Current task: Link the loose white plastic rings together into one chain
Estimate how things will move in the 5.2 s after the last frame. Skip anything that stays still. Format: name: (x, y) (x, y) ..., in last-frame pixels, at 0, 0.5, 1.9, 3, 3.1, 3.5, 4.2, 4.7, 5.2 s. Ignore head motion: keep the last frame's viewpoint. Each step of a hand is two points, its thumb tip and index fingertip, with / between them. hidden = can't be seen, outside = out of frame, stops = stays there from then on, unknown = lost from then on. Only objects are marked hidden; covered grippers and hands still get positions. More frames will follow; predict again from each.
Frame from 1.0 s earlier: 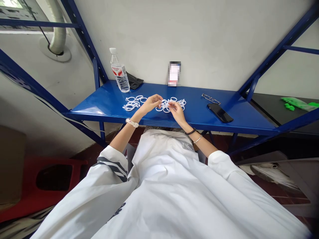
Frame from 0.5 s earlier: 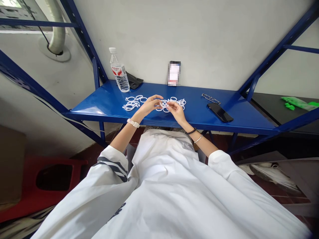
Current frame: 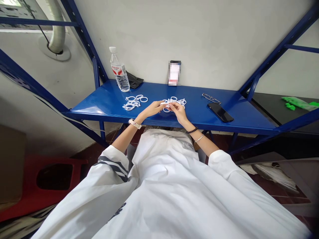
white plastic ring: (165, 104) (166, 104) (158, 109) (158, 109) (158, 109) hidden hidden hidden hidden
white plastic ring: (144, 100) (144, 100) (145, 99) (165, 101) (166, 102) (166, 103) (164, 104) (165, 104) (161, 106)
left hand: (168, 105)/(165, 109) (169, 105)/(166, 108) (149, 103)/(151, 102) (164, 99)/(164, 97) (164, 100)/(165, 97) (169, 105)/(168, 104) (167, 106)/(161, 108) (168, 105)/(163, 110) (156, 104)/(158, 103)
right hand: (169, 104)/(167, 104) (170, 104)/(168, 105) (173, 101)/(175, 99) (167, 106)/(169, 101) (167, 106)/(169, 102) (168, 105)/(168, 106) (168, 106)/(168, 109) (169, 105)/(170, 109) (176, 97)/(172, 100)

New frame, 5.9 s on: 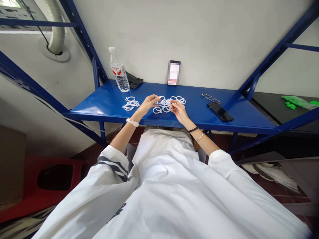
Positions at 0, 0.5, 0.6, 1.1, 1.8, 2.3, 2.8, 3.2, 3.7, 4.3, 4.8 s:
white plastic ring: (161, 100) (167, 114) (166, 120) (166, 122) (165, 125) (167, 106) (167, 106) (167, 107) (168, 106) (159, 109) hidden
left hand: (160, 97)/(160, 100) (168, 104)/(166, 107) (170, 105)/(168, 108) (164, 101)/(166, 103) (166, 99)/(168, 104) (171, 110)/(171, 104) (171, 107)/(168, 109) (172, 108)/(169, 108) (172, 109)/(169, 109) (158, 102)/(157, 100) (141, 101)/(141, 103)
right hand: (171, 102)/(170, 101) (166, 106)/(167, 107) (166, 105)/(168, 107) (159, 149)/(155, 149) (166, 120)/(164, 123) (171, 102)/(170, 103) (171, 104)/(170, 105) (170, 104)/(171, 105) (170, 104)/(171, 106) (175, 101)/(178, 99) (175, 102)/(177, 100)

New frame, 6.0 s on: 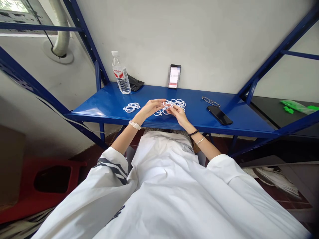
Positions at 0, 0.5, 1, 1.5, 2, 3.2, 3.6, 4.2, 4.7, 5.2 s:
white plastic ring: hidden hidden hidden hidden hidden (135, 104) (142, 100) (141, 97) (155, 105) (164, 108)
white plastic ring: hidden hidden hidden hidden hidden (138, 106) (146, 105) stops
left hand: (163, 103)/(166, 100) (170, 108)/(166, 109) (170, 108)/(164, 111) (172, 108)/(164, 109) (171, 106)/(162, 106) (135, 106)/(137, 103) (142, 103)/(144, 99) (141, 99)/(143, 99) (156, 105)/(153, 106) (166, 110)/(160, 112)
right hand: (169, 107)/(167, 106) (170, 105)/(168, 110) (171, 105)/(170, 110) (171, 104)/(172, 113) (171, 103)/(171, 112) (170, 106)/(170, 114) (170, 106)/(170, 114) (170, 106)/(170, 114) (170, 106)/(169, 112) (168, 107)/(168, 112)

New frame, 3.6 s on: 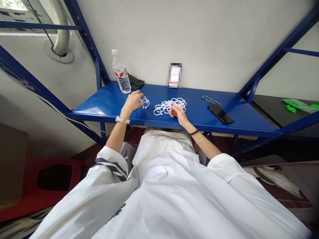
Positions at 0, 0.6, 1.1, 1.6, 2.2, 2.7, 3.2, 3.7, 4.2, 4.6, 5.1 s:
white plastic ring: (143, 99) (142, 96) (155, 103) (164, 106) (167, 106) (167, 106) hidden hidden hidden hidden hidden
white plastic ring: (146, 104) (145, 102) (146, 102) (146, 102) (146, 102) (146, 102) (148, 102) (155, 103) (162, 107) (164, 105) (166, 107)
left hand: (143, 102)/(145, 98) (142, 98)/(143, 98) (156, 104)/(153, 105) (166, 109)/(161, 111) (168, 108)/(165, 107) (168, 110)/(164, 106) (150, 105)/(151, 103) (151, 105)/(153, 106) (163, 110)/(163, 112) (165, 105)/(163, 106) (169, 105)/(164, 112)
right hand: (171, 105)/(171, 113) (171, 105)/(171, 113) (170, 105)/(170, 111) (168, 106)/(169, 111) (168, 105)/(169, 111) (170, 106)/(169, 111) (178, 98)/(174, 102) (172, 104)/(172, 106) (168, 107)/(167, 106) stops

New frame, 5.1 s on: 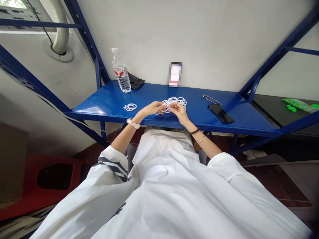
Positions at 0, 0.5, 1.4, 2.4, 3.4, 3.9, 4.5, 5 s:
white plastic ring: (133, 106) (133, 106) (133, 106) (134, 105) (165, 103) (162, 107) (166, 105) (167, 105)
left hand: (170, 105)/(165, 112) (170, 106)/(165, 110) (171, 110)/(163, 105) (140, 104)/(141, 103) (166, 104)/(167, 98) (168, 99)/(162, 110) (167, 104)/(162, 112) (170, 107)/(167, 106)
right hand: (168, 108)/(169, 106) (169, 106)/(169, 105) (170, 107)/(171, 108) (178, 100)/(177, 102) (168, 108)/(168, 105) (167, 108)/(168, 109) (171, 104)/(169, 108) (171, 105)/(171, 109)

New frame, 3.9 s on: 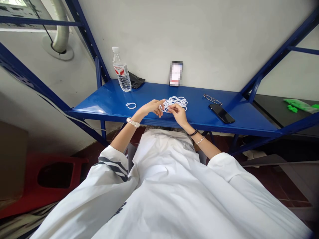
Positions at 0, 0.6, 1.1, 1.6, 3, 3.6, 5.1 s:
white plastic ring: (132, 106) (132, 106) (132, 106) (132, 106) (138, 104) (163, 106) (169, 106)
left hand: (169, 99)/(163, 110) (168, 104)/(163, 112) (171, 107)/(168, 105) (171, 109)/(165, 105) (139, 105)/(140, 104) (167, 103)/(161, 108) (172, 107)/(167, 112)
right hand: (167, 108)/(169, 108) (172, 103)/(170, 108) (172, 105)/(172, 108) (171, 105)/(173, 109) (175, 103)/(176, 102) (174, 101)/(177, 106) (172, 105)/(172, 109)

